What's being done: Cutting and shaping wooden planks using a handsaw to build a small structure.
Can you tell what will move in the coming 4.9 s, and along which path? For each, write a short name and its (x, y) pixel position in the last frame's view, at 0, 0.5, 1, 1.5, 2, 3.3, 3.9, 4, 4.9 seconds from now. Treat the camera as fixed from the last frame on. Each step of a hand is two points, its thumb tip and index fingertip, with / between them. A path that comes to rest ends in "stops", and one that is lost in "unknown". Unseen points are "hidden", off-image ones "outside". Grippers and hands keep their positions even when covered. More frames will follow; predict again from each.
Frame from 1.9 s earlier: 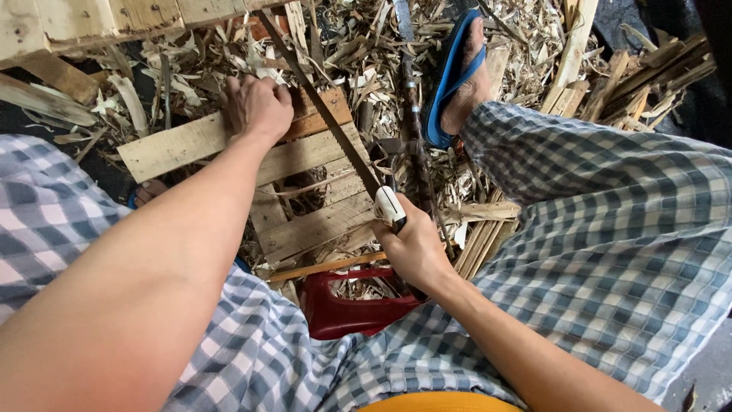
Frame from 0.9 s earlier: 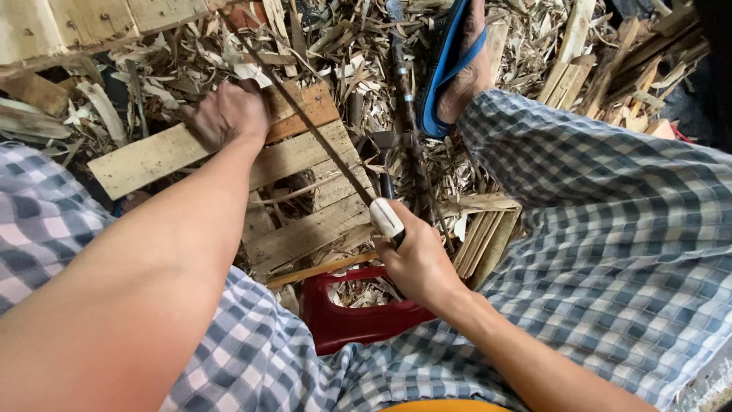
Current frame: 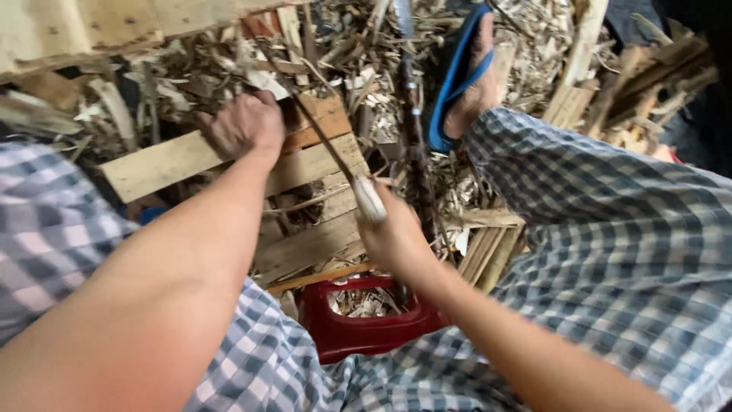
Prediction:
handsaw with white and black handle: (339, 161) (335, 155) (320, 146) (319, 140) (324, 148) (326, 147) (329, 159) (341, 192) (350, 192)
pale wooden plank: (202, 150) (205, 149) (200, 152) (201, 152) (206, 157) (200, 148) (191, 145) (180, 149) (188, 141)
left hand: (258, 96)/(259, 114) (262, 93)/(264, 116) (251, 96)/(254, 115) (254, 97)/(258, 118) (256, 102)/(263, 123) (256, 90)/(264, 111) (254, 81)/(259, 112) (243, 82)/(249, 111) (245, 83)/(252, 112)
right hand: (360, 223)/(356, 203) (353, 214)/(355, 195) (333, 208)/(336, 180) (335, 201)/(338, 174) (342, 211)/(340, 189) (341, 211)/(345, 184) (356, 224)/(356, 187) (373, 264)/(365, 246) (380, 267)/(371, 238)

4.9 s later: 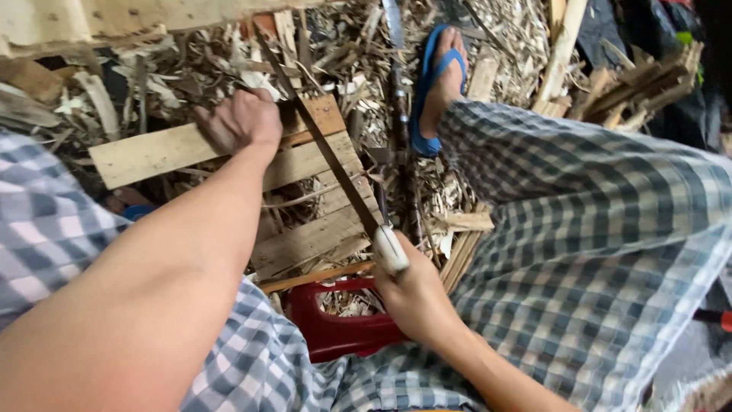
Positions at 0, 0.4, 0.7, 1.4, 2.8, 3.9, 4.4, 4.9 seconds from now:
handsaw with white and black handle: (349, 189) (351, 177) (352, 171) (349, 190) (326, 161) (329, 183) (331, 175) (327, 168)
pale wooden plank: (194, 142) (198, 136) (198, 132) (188, 142) (193, 144) (179, 148) (182, 146) (187, 144)
left hand: (252, 90)/(257, 117) (265, 81)/(261, 96) (253, 87)/(258, 105) (245, 81)/(250, 101) (248, 82)/(256, 103) (235, 84)/(243, 108) (239, 85)/(248, 104) (243, 81)/(251, 105)
right hand: (376, 261)/(367, 234) (375, 257)/(369, 241) (374, 251)/(371, 235) (381, 270)/(373, 239) (351, 220)/(350, 188) (365, 261)/(357, 227) (361, 243)/(355, 207) (352, 230)/(351, 188)

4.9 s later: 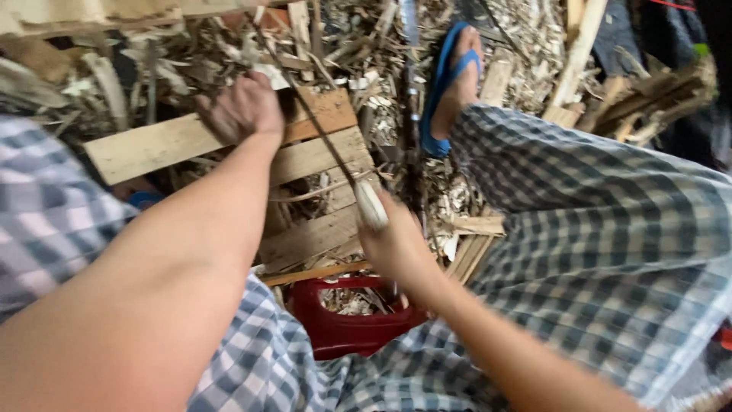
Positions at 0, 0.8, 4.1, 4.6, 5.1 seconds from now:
handsaw with white and black handle: (342, 166) (351, 188) (353, 193) (343, 198) (347, 192)
pale wooden plank: (196, 134) (194, 138) (199, 143) (193, 156) (192, 150)
left hand: (255, 71)/(263, 97) (247, 77)/(253, 106) (251, 75)/(265, 107) (249, 89)/(254, 118) (248, 88)/(254, 116)
right hand: (365, 230)/(365, 187) (380, 263)/(373, 233) (382, 267)/(377, 236) (365, 263)/(366, 236) (372, 263)/(374, 241)

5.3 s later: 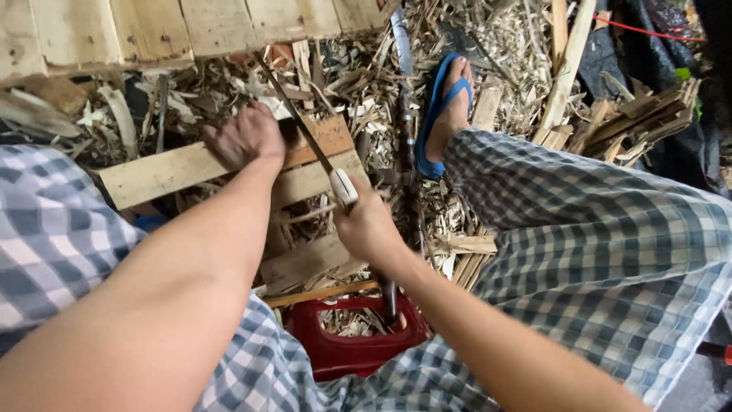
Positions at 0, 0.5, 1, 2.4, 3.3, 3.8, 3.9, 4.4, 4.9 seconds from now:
handsaw with white and black handle: (324, 161) (326, 167) (337, 187) (333, 166) (325, 146) (325, 156) (343, 185) (346, 198) (351, 204)
left hand: (253, 100)/(256, 122) (256, 101)/(261, 124) (254, 103)/(256, 120) (269, 101)/(273, 130) (261, 88)/(269, 120) (259, 94)/(263, 110) (251, 91)/(257, 115) (246, 97)/(260, 116) (248, 97)/(258, 119)
right hand: (338, 217)/(336, 191) (338, 221)/(337, 193) (353, 239)/(351, 214) (358, 222)/(355, 183) (348, 209)/(344, 175) (350, 217)/(347, 176) (370, 258)/(366, 220) (372, 262)/(367, 240) (380, 267)/(375, 246)

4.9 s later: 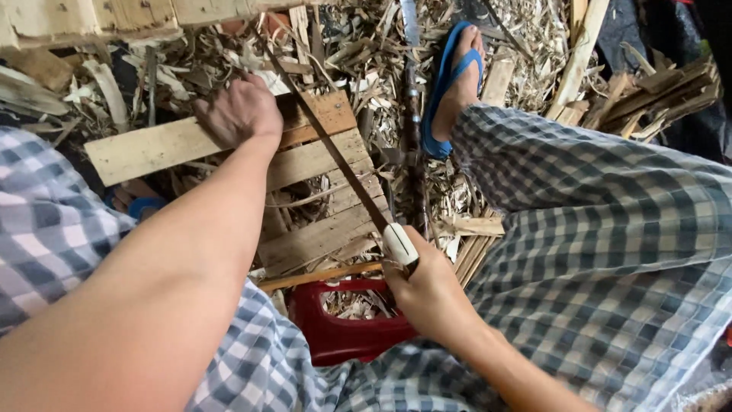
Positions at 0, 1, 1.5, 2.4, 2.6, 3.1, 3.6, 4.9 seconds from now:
handsaw with white and black handle: (357, 189) (354, 172) (356, 176) (374, 165) (369, 169) (359, 169) (361, 171) (352, 180)
pale wooden plank: (197, 137) (194, 128) (199, 130) (197, 131) (196, 129) stops
left hand: (249, 69)/(260, 94) (253, 61)/(264, 89) (257, 61)/(266, 87) (244, 55)/(256, 79) (232, 65)/(251, 76) (245, 61)/(254, 67) (251, 51)/(258, 77) (259, 70)/(256, 103)
right hand: (387, 257)/(382, 234) (385, 247)/(381, 219) (383, 243)/(380, 218) (393, 250)/(393, 230) (390, 252)/(388, 214) (390, 258)/(390, 206) (392, 261)/(393, 210) (380, 268)/(377, 223)

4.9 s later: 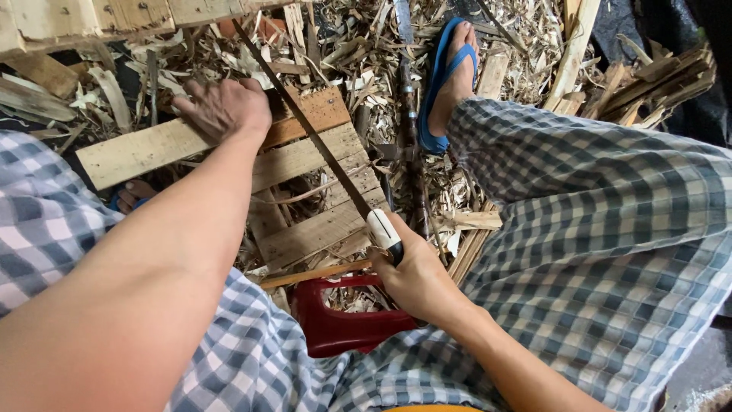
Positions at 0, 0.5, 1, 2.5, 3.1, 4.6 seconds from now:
handsaw with white and black handle: (340, 175) (341, 175) (331, 155) (317, 129) (324, 147) (339, 175)
pale wooden plank: (186, 136) (193, 139) (192, 148) (207, 149) (198, 150) (192, 147)
left hand: (246, 79)/(246, 112) (252, 91)/(257, 111) (252, 88)/(252, 113) (259, 97)/(261, 113) (248, 95)/(254, 113) (248, 87)/(251, 109)
right hand: (373, 259)/(367, 216) (373, 258)/(365, 221) (357, 214)/(353, 182) (331, 184)/(335, 161) (337, 207)/(338, 181) (364, 244)/(362, 211)

